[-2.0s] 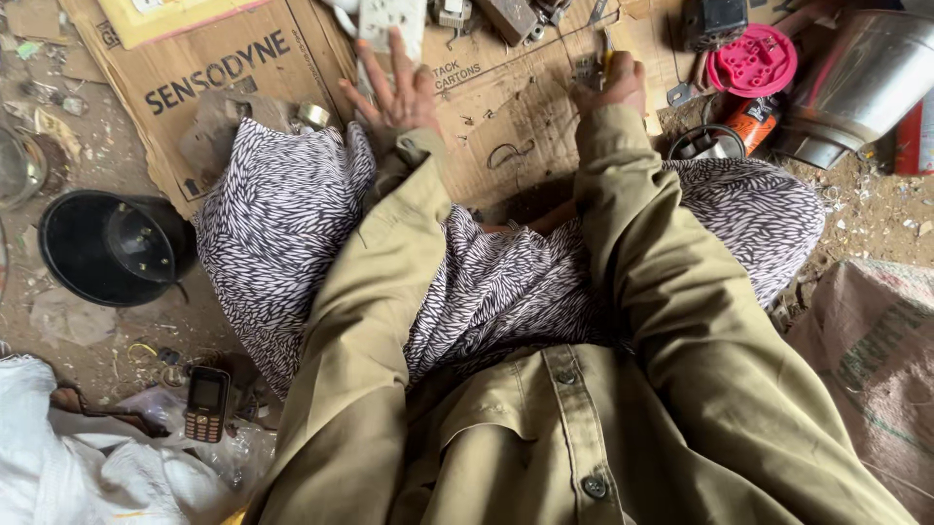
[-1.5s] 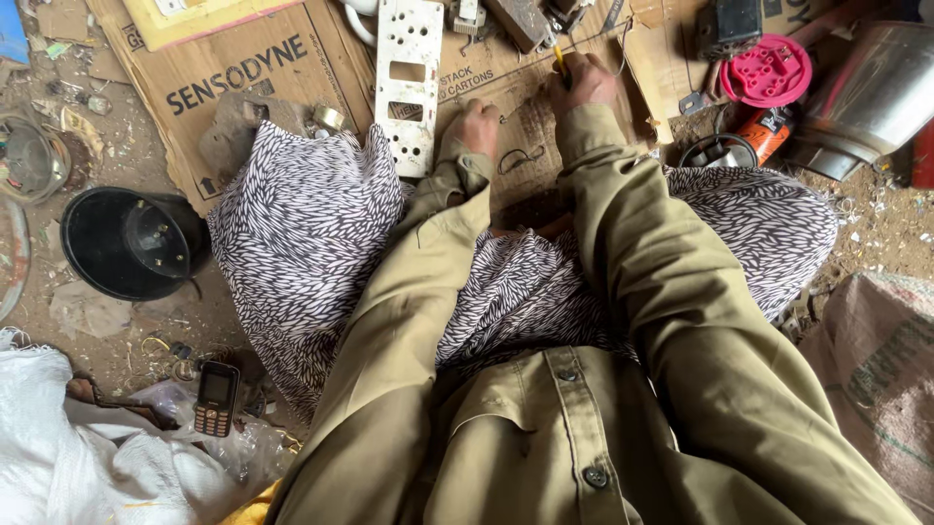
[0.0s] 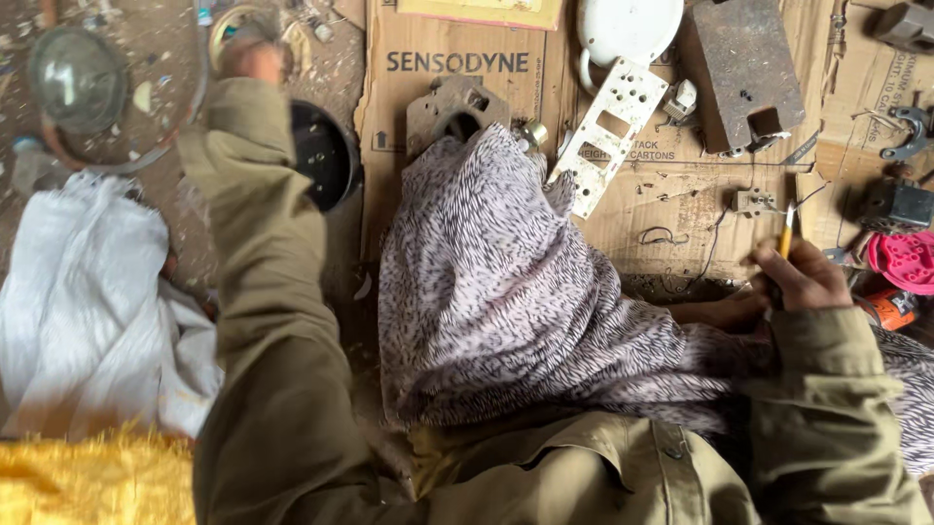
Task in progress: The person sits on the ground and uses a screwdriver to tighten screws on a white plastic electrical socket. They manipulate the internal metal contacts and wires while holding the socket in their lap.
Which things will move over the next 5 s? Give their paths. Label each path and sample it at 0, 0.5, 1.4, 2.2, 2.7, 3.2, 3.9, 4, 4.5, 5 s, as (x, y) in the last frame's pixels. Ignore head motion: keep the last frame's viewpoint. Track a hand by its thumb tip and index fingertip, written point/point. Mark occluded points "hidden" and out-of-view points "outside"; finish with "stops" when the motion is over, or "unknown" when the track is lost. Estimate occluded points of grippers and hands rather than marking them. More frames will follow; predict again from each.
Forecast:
yellow and green screwdriver: (784, 245) (703, 250) (707, 240) (700, 241) (696, 242) (709, 246) outside outside outside outside
round rusty metal motor part: (257, 38) (170, 31) (457, 4) outside outside outside stops
left hand: (308, 47)/(289, 32) (278, 30)/(254, 16) outside outside outside (383, 18)/(377, 15) (570, 156)/(578, 150) (619, 177)/(630, 175) (655, 188)/(658, 183) (654, 193)/(661, 186)
right hand: (760, 259)/(752, 253) (687, 249)/(685, 253) (688, 245)/(685, 245) (684, 252)/(687, 242) (680, 254)/(686, 245) (689, 251)/(699, 242) outside outside outside outside

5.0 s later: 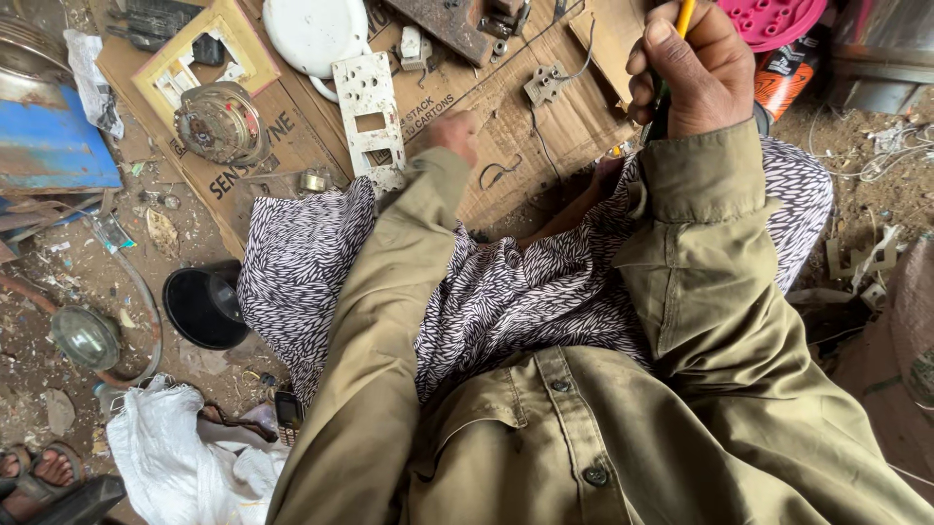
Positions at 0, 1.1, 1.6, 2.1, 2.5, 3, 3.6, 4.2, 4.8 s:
white plastic socket plate: (371, 125) (371, 125) (362, 107) (382, 148) (391, 151) stops
yellow and green screwdriver: (679, 32) (607, 53) (617, 34) (530, 66) (458, 128) (455, 136) (430, 173) (434, 175) (438, 180)
left hand: (469, 133)/(466, 124) (327, 133)/(309, 117) (393, 139)/(328, 95) (380, 157)/(387, 115) (394, 171)/(388, 118) (371, 145)/(372, 80) (363, 156)/(363, 95) (366, 162)/(366, 98) (371, 160)/(365, 97)
right hand: (662, 20)/(655, 35) (594, 80)/(598, 7) (610, 35)/outside (529, 91)/(520, 63) (457, 143)/(474, 139) (442, 154)/(468, 144) (436, 181)/(440, 177) (434, 188)/(436, 169) (435, 197)/(438, 169)

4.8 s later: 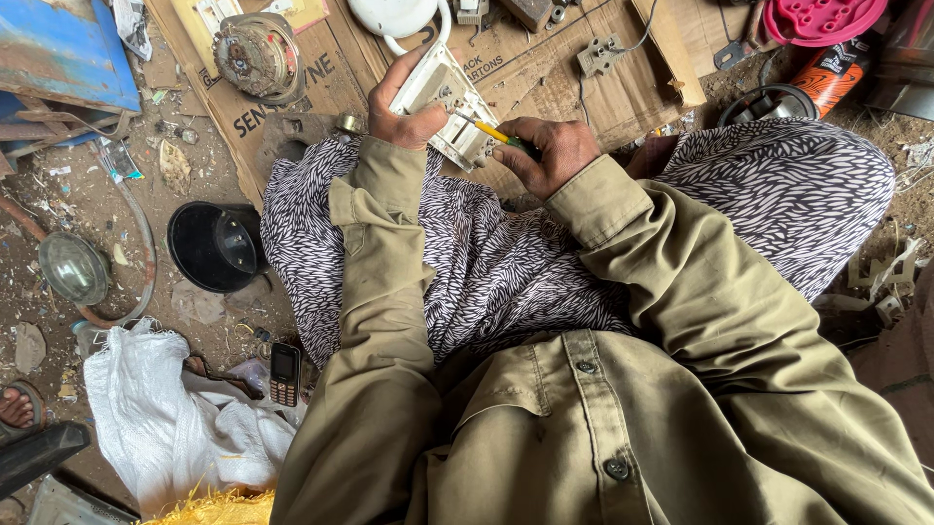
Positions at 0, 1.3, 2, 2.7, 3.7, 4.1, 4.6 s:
white plastic socket plate: (448, 106) (451, 110) (466, 123) (450, 92) (461, 107) stops
left hand: (433, 109)/(438, 45) (433, 112)/(439, 52) (455, 117)/(454, 62) (454, 100)/(444, 41) (450, 107)/(451, 50) (443, 90)/(455, 52) (410, 75)/(443, 47)
right hand: (496, 153)/(501, 126) (492, 158)/(492, 145) (536, 172)/(517, 139) (521, 139)/(506, 127) (495, 151)/(487, 129) (502, 144)/(480, 150) (500, 161)/(496, 140)

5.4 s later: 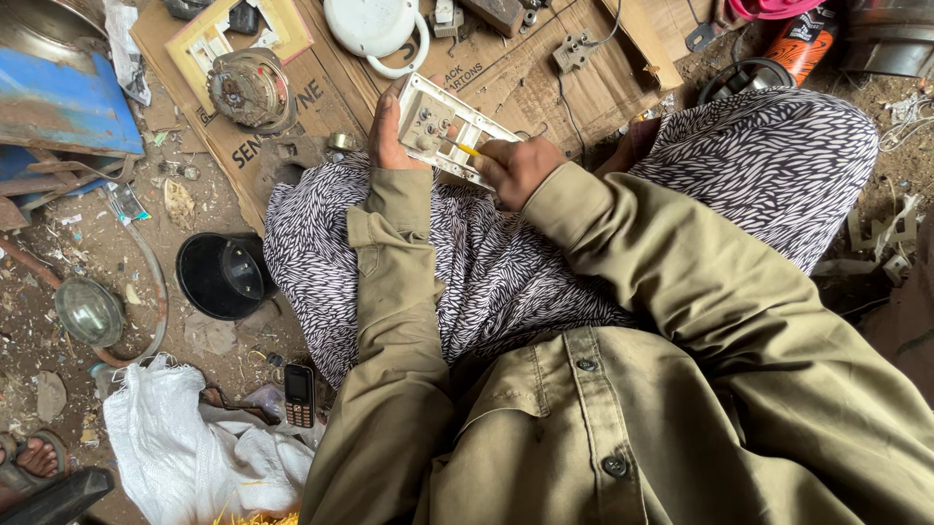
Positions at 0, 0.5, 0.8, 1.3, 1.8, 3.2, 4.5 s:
white plastic socket plate: (455, 134) (452, 138) (452, 137) (430, 133) (427, 126) (382, 103) (400, 114)
yellow and green screwdriver: (476, 153) (476, 152) (473, 146) (505, 122) (574, 46) (538, 129) (538, 129)
white round plastic lid with loop handle: (371, 17) (371, 17) (371, 17) (371, 17) (371, 17) (371, 17) outside
left hand: (383, 101)/(414, 74) (391, 103)/(420, 78) (396, 103)/(422, 77) (396, 117)/(402, 80) (448, 172)/(446, 80) (374, 128)/(348, 101) (356, 43)/outside
right hand: (478, 160)/(476, 162) (482, 166)/(484, 158) (498, 162)/(493, 151) (518, 125)/(520, 123) (588, 60)/(587, 67) outside (549, 52)/(563, 15)

